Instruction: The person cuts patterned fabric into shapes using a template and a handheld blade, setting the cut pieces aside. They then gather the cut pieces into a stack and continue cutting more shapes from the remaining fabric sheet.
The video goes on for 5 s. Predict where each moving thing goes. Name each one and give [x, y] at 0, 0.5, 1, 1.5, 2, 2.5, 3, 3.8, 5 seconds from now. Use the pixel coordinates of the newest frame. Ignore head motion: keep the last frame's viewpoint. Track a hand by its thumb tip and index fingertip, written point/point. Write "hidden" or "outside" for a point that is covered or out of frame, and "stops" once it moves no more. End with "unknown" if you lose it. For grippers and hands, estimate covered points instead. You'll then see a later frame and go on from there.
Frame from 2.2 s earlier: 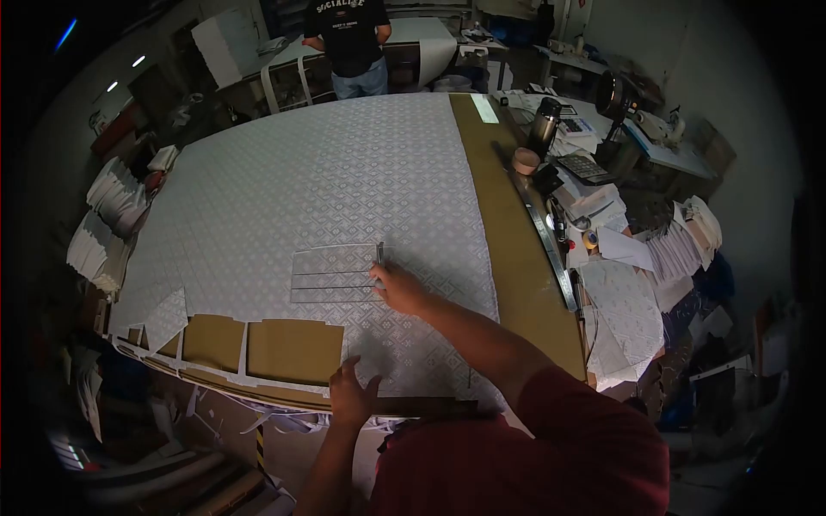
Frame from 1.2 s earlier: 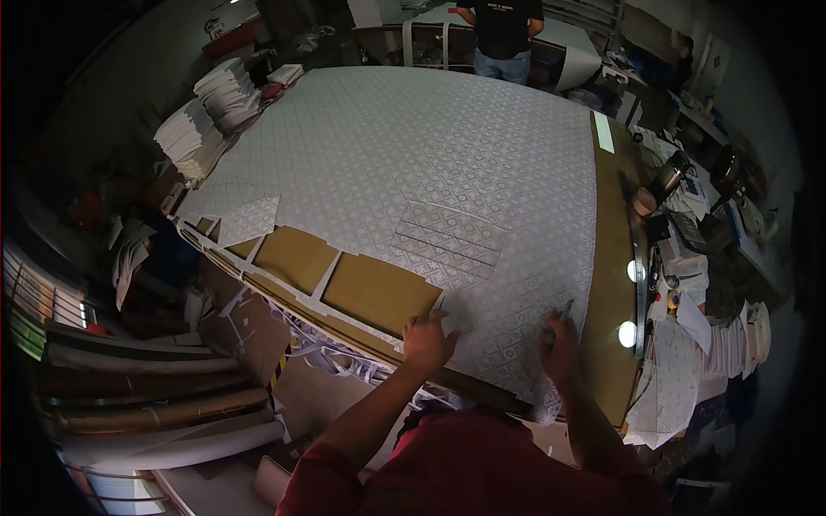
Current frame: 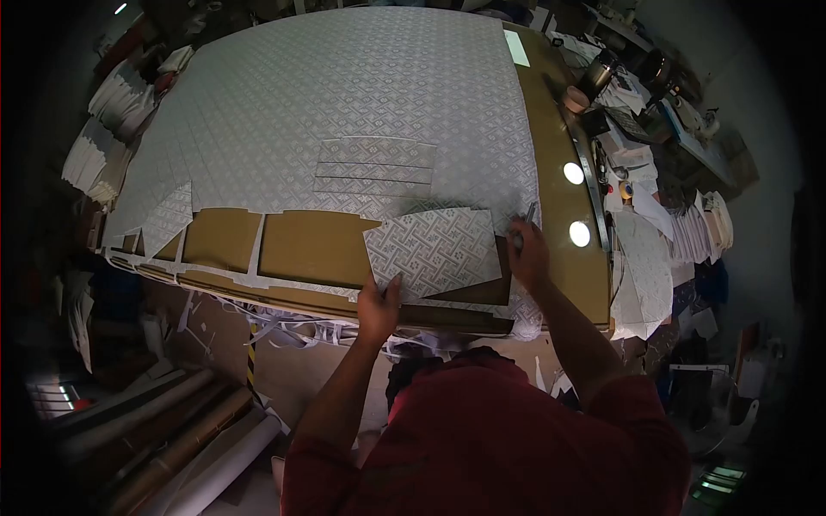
handheld cutting blade: [528, 217] [523, 233] [519, 233] [511, 257] [375, 258] [226, 224] [196, 212] [189, 204] [130, 214]
cut patterned fabric piece: [432, 252] [431, 304] [428, 335] [351, 383] [235, 411] [172, 353] [135, 234] [164, 226] [120, 217]
left hand: [396, 278]/[389, 266] [422, 356]/[415, 350] [421, 387]/[413, 381] [340, 422]/[339, 416] [250, 445]/[247, 440] [177, 394]/[178, 390] [136, 263]/[137, 260] [145, 244]/[150, 241] [113, 226]/[114, 217]
right hand: [509, 236]/[515, 225] [510, 241]/[514, 230] [508, 236]/[508, 224] [489, 266]/[497, 252] [360, 270]/[363, 256] [222, 246]/[221, 235] [192, 224]/[192, 212] [185, 222]/[188, 209] [128, 228]/[130, 219]

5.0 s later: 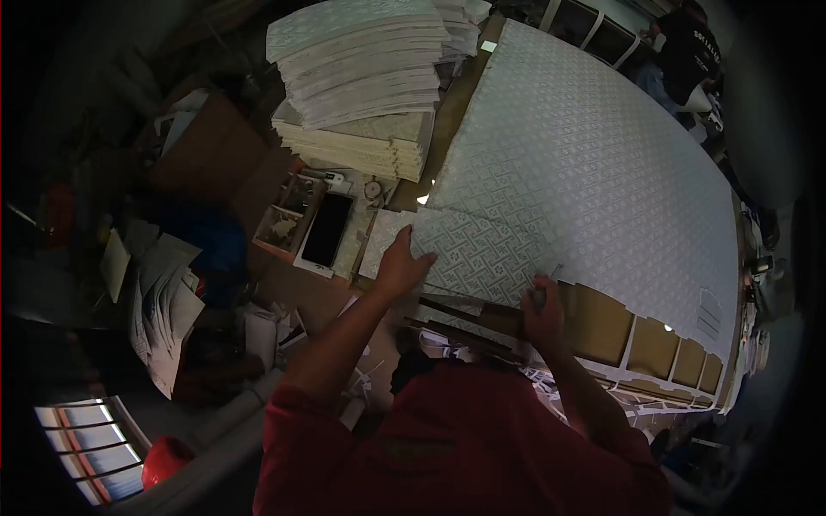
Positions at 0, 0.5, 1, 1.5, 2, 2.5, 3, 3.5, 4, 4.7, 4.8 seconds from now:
handheld cutting blade: [551, 279] [571, 281] [520, 291] [510, 285] [552, 267] [550, 264] [555, 273] [574, 311] [595, 331] [607, 327] [606, 328]
cut patterned fabric piece: [480, 255] [487, 266] [443, 259] [429, 260] [454, 257] [461, 279] [459, 265] outside [356, 1] stops
cut patterned fabric piece: [387, 243] [387, 243] [418, 298] hidden hidden hidden hidden hidden hidden hidden hidden
left hand: [432, 255]/[409, 227] [446, 258]/[427, 227] [401, 245]/[384, 222] [382, 244]/[372, 234] [397, 273]/[395, 250] [422, 289]/[412, 256] [410, 282]/[405, 262] outside [298, 10]/outside [484, 356]/[502, 338] [481, 372]/[503, 356]
right hand: [526, 296]/[536, 281] [541, 290]/[555, 277] [499, 308]/[509, 288] [489, 301]/[498, 283] [526, 279]/[542, 260] [519, 281]/[539, 257] [524, 285]/[547, 266] [552, 309]/[567, 299] [576, 329]/[584, 325] [577, 332]/[591, 325] [578, 332]/[591, 326]

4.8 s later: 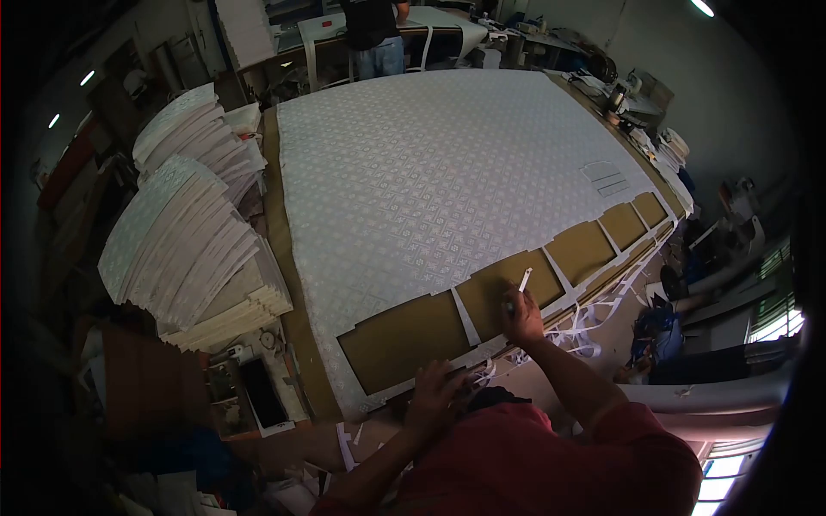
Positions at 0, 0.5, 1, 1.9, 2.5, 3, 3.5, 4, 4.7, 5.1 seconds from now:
handheld cutting blade: [523, 283] [539, 310] [622, 384] [628, 312] [637, 209] [596, 169] [557, 178] [577, 208] [589, 210] [579, 196]
clear template with black lines: [605, 178] [605, 178] [605, 178] [605, 178] [605, 178] [573, 162] [525, 145] stops
large patterned fabric sheet: [445, 172] [445, 172] [445, 172] [445, 172] [445, 172] [445, 172] [445, 172] [445, 172] [523, 144] [527, 144]
left hand: [458, 401]/[460, 377] [473, 394]/[460, 372] [548, 394]/[541, 381] [576, 318]/[580, 309] [549, 265]/[532, 255] [549, 265]/[539, 248] [552, 264]/[538, 251] [553, 265]/[537, 252] [520, 229]/[525, 235] [526, 228]/[530, 236]
right hand: [504, 306]/[509, 294] [524, 338]/[530, 325] [609, 399]/[613, 390] [624, 312]/[629, 303] [630, 221]/[632, 212] [585, 179]/[590, 166] [553, 201]/[554, 188] [574, 234]/[572, 214] [582, 232]/[584, 216] [579, 213]/[577, 208]

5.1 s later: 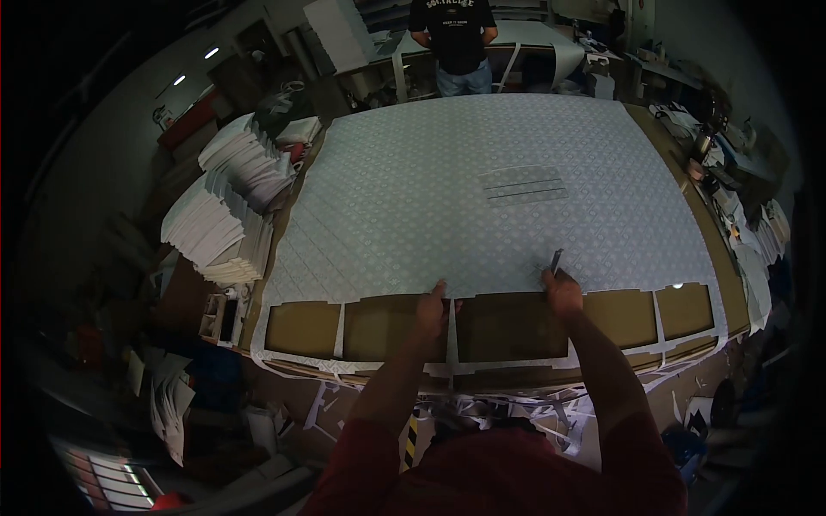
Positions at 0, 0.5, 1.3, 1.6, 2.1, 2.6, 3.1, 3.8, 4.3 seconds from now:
handheld cutting blade: [555, 263] [559, 268] [562, 267] [561, 268] [615, 268] [616, 255] [619, 255] [620, 261] [619, 261]
large patterned fabric sheet: [480, 187] [471, 188] [456, 202] [491, 209] [517, 202] [514, 202] [518, 198] stops
left hand: [440, 281]/[452, 291] [439, 285]/[453, 296] [446, 294]/[459, 312] [441, 299]/[450, 318] [453, 311]/[444, 324] [436, 295]/[433, 314] [443, 314]/[435, 320] [426, 316]/[424, 332] [435, 334]/[424, 322]
right hand: [547, 285]/[546, 278] [557, 291]/[553, 286] [556, 287]/[550, 281] [554, 292]/[552, 279] [604, 293]/[606, 270] [613, 280]/[609, 269] stops

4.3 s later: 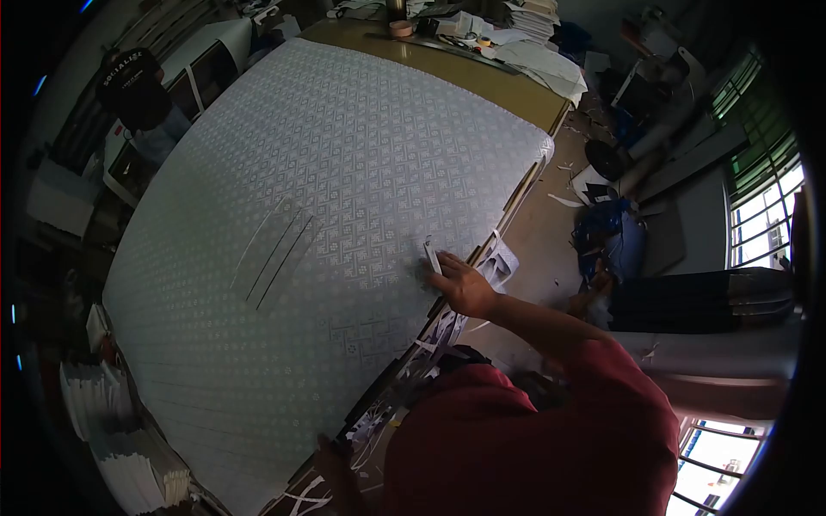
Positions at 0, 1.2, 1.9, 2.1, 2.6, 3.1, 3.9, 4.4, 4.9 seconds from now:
handheld cutting blade: [432, 258] [341, 324] [336, 460] [324, 442] [280, 273] [245, 315] [254, 458] [247, 462] [254, 475]
clear template with black lines: [274, 253] [274, 253] [274, 253] [274, 253] [271, 253] [248, 302] [243, 463] [237, 485] [241, 491]
large patterned fabric sheet: [290, 226] [228, 401] stops
left hand: [342, 440]/[325, 441] [405, 461]/[404, 461] [406, 512]/[403, 508] [394, 514]/[391, 509] outside outside [250, 513]/[233, 510] stops
right hand: [441, 286]/[432, 275] [364, 346]/[351, 343] [363, 471]/[341, 472] [349, 458]/[325, 457] [280, 289]/[271, 272] [245, 332]/[240, 316] [265, 470]/[255, 462] [267, 481]/[251, 475] [274, 494]/[260, 487]

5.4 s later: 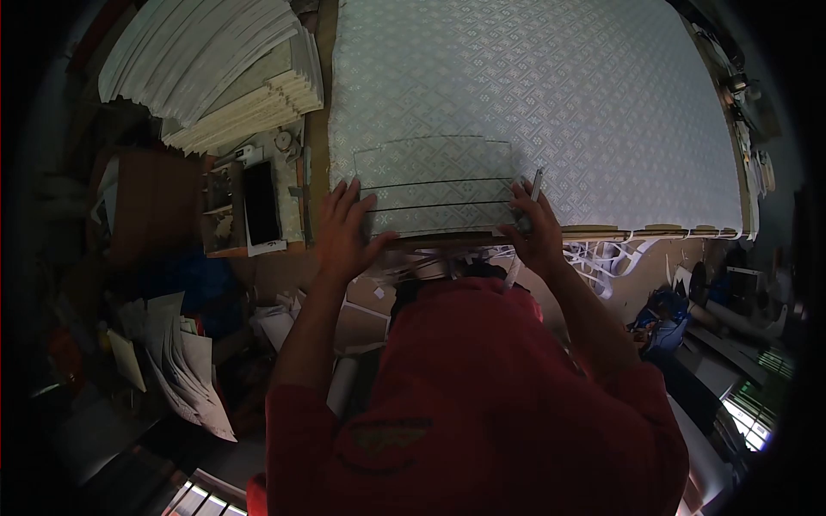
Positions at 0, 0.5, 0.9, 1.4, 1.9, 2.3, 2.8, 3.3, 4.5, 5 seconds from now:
clear template with black lines: [436, 188] [440, 186] [437, 188] [430, 189] [430, 188] [434, 189] [448, 182] [447, 182] [452, 173] [452, 172]

